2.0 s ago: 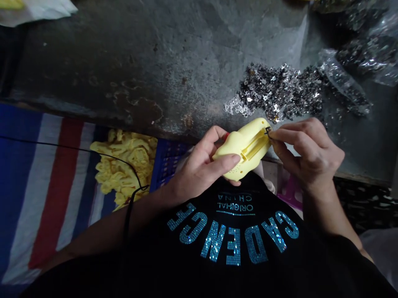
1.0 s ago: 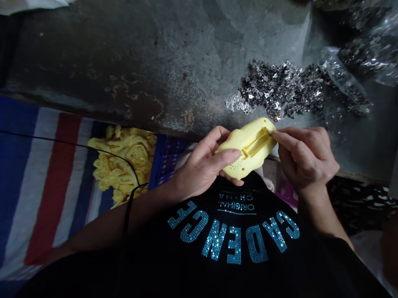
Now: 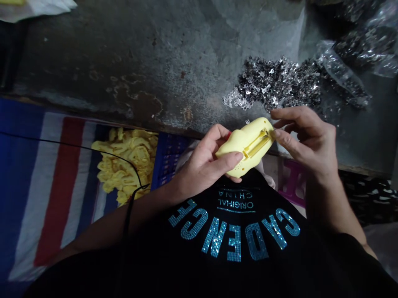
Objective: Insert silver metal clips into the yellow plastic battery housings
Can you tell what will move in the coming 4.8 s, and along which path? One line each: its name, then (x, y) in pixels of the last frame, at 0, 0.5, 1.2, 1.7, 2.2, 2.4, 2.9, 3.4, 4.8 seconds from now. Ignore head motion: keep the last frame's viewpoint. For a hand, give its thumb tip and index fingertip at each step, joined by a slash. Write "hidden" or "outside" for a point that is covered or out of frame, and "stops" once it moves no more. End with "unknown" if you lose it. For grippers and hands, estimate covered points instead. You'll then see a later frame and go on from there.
yellow plastic battery housing: (247, 147) (256, 154) (267, 171) (253, 160) (224, 137) (229, 152) (216, 153) (214, 144) (215, 150)
left hand: (244, 158)/(232, 144) (262, 189)/(252, 151) (265, 213)/(279, 157) (255, 194)/(260, 138) (224, 141)/(229, 126) (230, 147)/(233, 128) (219, 195)/(207, 125) (209, 164)/(203, 123) (211, 170)/(205, 127)
right hand: (270, 134)/(270, 119) (263, 141)/(268, 132) (280, 162)/(301, 142) (261, 154)/(269, 136) (237, 165)/(238, 154) (248, 148)/(248, 126) (242, 151)/(241, 144) (248, 123)/(252, 122) (269, 148)/(263, 150)

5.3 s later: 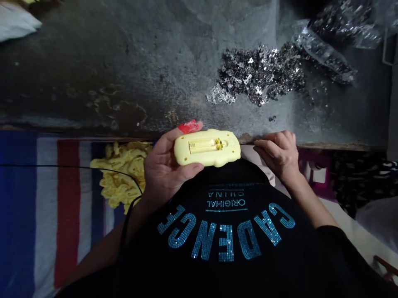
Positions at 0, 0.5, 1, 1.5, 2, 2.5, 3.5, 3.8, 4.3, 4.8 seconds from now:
yellow plastic battery housing: (207, 148) (210, 148) (219, 150) (216, 149) (213, 147) (212, 146) (235, 119) (251, 151) (251, 150) (212, 140)
silver metal clip: (254, 147) (255, 145) (235, 138) (230, 136) (223, 138) (232, 136) hidden hidden hidden hidden
left hand: (205, 168)/(192, 128) (209, 169)/(197, 126) (225, 184)/(206, 126) (234, 176)/(219, 123) (229, 174)/(204, 121) (230, 177)/(201, 123) (244, 174)/(254, 136) (257, 204)/(253, 129) (253, 197)/(256, 142) (206, 178)/(203, 113)
right hand: (256, 145)/(252, 143) (259, 146)/(259, 148) (237, 143)/(235, 134) (226, 146)/(239, 132) (235, 138)/(241, 132) (239, 147)/(228, 142) (234, 142)/(235, 105) (252, 148)/(258, 105) (253, 147)/(258, 105) (236, 126)/(232, 99)

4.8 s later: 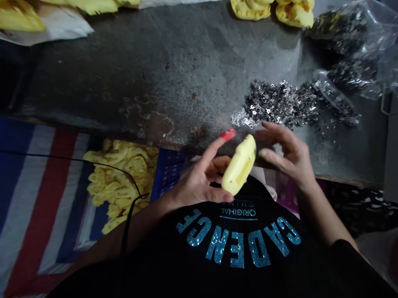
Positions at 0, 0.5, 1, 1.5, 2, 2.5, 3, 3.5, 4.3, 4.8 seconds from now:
yellow plastic battery housing: (239, 165) (223, 154) (237, 170) (237, 172) (242, 169) (263, 168) (235, 151) hidden hidden hidden
yellow plastic battery housing: hidden hidden hidden hidden hidden hidden hidden hidden (220, 113) (247, 133)
left hand: (232, 202)/(233, 137) (216, 181)/(212, 132) (232, 196)/(234, 139) (231, 194)/(233, 140) (243, 203)/(234, 139) (263, 212)/(259, 146) (234, 196)/(230, 154) (107, 186)/(86, 182) (182, 99)/(214, 98) (238, 134)/(231, 130)
right hand: (257, 151)/(258, 127) (252, 136)/(249, 135) (256, 164)/(250, 163) (258, 167)/(247, 167) (259, 162)/(259, 146) (259, 170)/(264, 138) (240, 147)/(240, 118) (138, 20)/outside (244, 105)/(228, 85) (307, 143)/(306, 143)

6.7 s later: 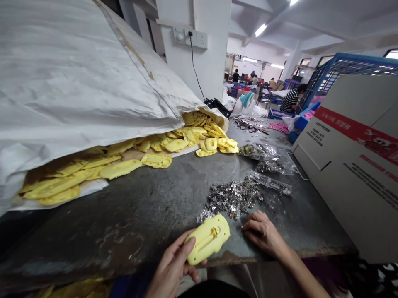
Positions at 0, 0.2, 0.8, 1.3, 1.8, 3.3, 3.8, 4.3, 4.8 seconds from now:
yellow plastic battery housing: (207, 238) (207, 239) (210, 239) (212, 244) (215, 246) (213, 258) (212, 260) stops
silver metal clip: hidden hidden hidden (246, 232) (237, 241) (224, 245) (223, 246) stops
left hand: (201, 235)/(200, 230) (199, 235)/(199, 231) (198, 239)/(200, 236) (201, 242)/(205, 239) (206, 246)/(207, 243) (210, 263)/(207, 258) (208, 261)/(206, 258) (210, 266)/(207, 260) (210, 266)/(208, 261)
right hand: (244, 232)/(243, 232) (243, 232)/(243, 232) (250, 230)/(248, 227) (249, 231)/(246, 229) (239, 244)/(239, 244) (233, 255)/(222, 252) (234, 254)/(220, 251) (236, 256)/(221, 252) (233, 255)/(216, 250)

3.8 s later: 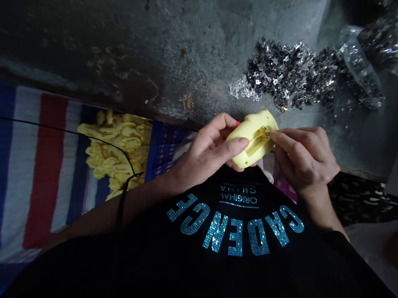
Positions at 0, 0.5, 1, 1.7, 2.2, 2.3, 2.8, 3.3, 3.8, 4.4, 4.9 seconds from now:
yellow plastic battery housing: (252, 140) (253, 142) (253, 143) (254, 142) (254, 143) (253, 143) (251, 143) (255, 141) (246, 139) (254, 123) (237, 135)
silver metal clip: hidden hidden hidden hidden hidden hidden hidden hidden hidden (303, 126) (290, 127)
left hand: (249, 140)/(242, 134) (251, 145)/(244, 137) (252, 146)/(244, 138) (250, 146)/(242, 137) (252, 149)/(243, 138) (253, 148)/(243, 138) (251, 147)/(242, 137) (259, 154)/(245, 138) (249, 139)/(246, 129) (245, 153)/(241, 99) (231, 131)/(233, 106)
right hand: (275, 143)/(266, 135) (277, 146)/(267, 136) (274, 144)/(262, 133) (283, 142)/(279, 132) (276, 144)/(267, 135) (276, 144)/(266, 134) (275, 145)/(263, 132) (269, 138)/(271, 137) (292, 126)/(295, 119) (261, 144)/(256, 139) (289, 131)/(291, 128)

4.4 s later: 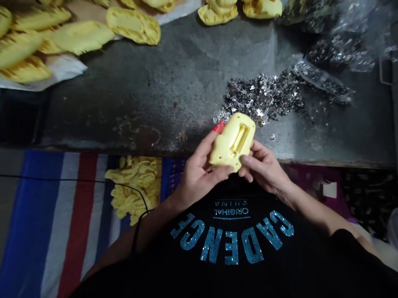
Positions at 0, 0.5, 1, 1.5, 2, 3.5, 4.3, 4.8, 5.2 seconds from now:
yellow plastic battery housing: (233, 142) (224, 155) (229, 162) (227, 165) (228, 164) (256, 186) (212, 156) (204, 164) (207, 151)
silver metal clip: (272, 137) (273, 136) (251, 145) (244, 148) hidden hidden hidden hidden hidden
left hand: (230, 169)/(220, 126) (217, 153)/(216, 133) (233, 163)/(230, 141) (229, 166)/(229, 143) (230, 164)/(229, 142) (267, 221)/(261, 169) (225, 200)/(221, 147) (214, 194)/(191, 135) (200, 150)/(209, 146)
right hand: (239, 159)/(240, 155) (275, 140)/(276, 137) (259, 153)/(254, 153) (256, 156)/(245, 154) (261, 154)/(250, 148) (267, 173)/(275, 155) (219, 164)/(219, 163) (225, 146)/(222, 137) (245, 120)/(246, 120)

